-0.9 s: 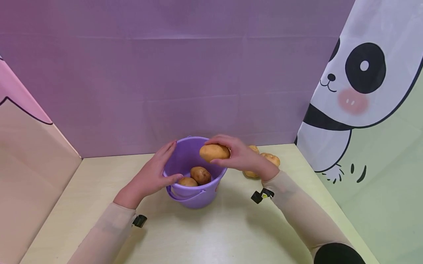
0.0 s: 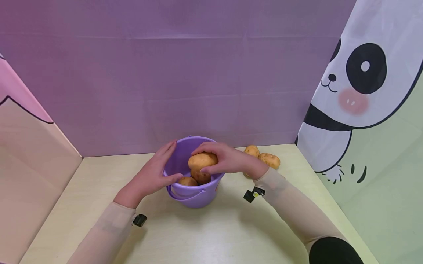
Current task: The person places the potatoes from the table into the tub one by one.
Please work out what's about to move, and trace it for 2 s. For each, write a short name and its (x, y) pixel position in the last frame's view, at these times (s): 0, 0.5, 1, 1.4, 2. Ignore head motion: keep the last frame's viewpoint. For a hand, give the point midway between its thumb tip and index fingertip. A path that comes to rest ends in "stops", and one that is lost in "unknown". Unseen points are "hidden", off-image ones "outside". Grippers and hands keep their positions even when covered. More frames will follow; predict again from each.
long yellow-brown potato: (203, 161) (200, 163) (203, 178) stops
right hand: (192, 163) (189, 165) (190, 168) (190, 168) (209, 154)

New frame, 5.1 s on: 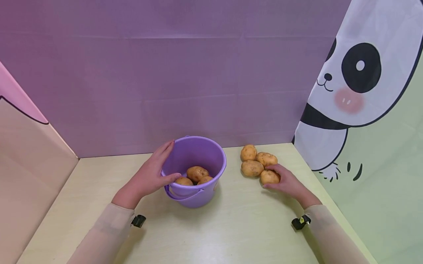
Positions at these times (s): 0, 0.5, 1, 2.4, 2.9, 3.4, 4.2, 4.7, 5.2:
pale yellow potato: (270, 178) (269, 178) (270, 177) (256, 166) (249, 160) (244, 154) (229, 148) (213, 146) (199, 148)
right hand: (257, 176) (256, 176) (256, 175) (243, 167) (235, 161) (230, 156) (215, 151) (200, 150) (187, 150)

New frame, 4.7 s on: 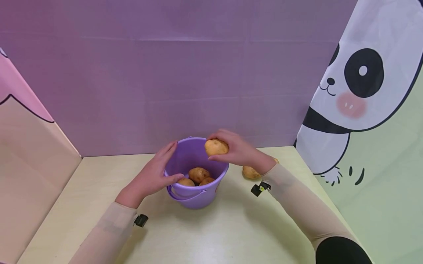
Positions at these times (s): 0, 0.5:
pale yellow potato: (216, 147) (203, 149)
right hand: (203, 151) (190, 151)

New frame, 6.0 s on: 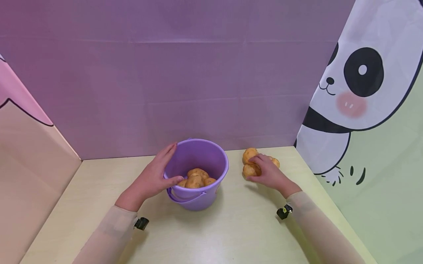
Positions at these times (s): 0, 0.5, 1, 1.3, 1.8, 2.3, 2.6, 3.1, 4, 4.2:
oval brownish potato: (251, 171) (251, 171) (250, 172) (250, 173) (248, 174) (248, 174) (249, 174) (248, 169) (245, 160) (244, 158)
right hand: (241, 170) (240, 172) (240, 173) (239, 174) (239, 174) (239, 173) (238, 173) (237, 169) (234, 161) (232, 159)

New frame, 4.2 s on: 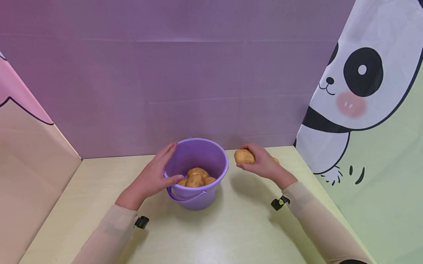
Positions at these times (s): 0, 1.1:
oval brownish potato: (244, 157) (234, 146)
right hand: (232, 158) (221, 147)

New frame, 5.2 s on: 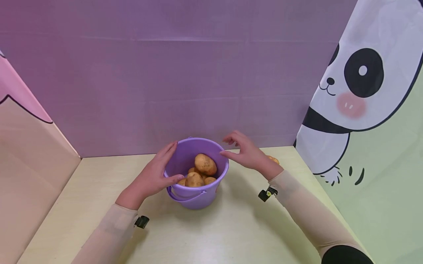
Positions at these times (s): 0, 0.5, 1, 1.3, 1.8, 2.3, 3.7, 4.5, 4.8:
speckled yellow potato: (274, 161) (274, 161) (274, 161) (274, 161) (274, 161) (274, 161) (267, 158) (261, 154) (256, 150)
right hand: (216, 148) (235, 148) (244, 152) (249, 154) (253, 156) (254, 158) (254, 160) (249, 154) (243, 151)

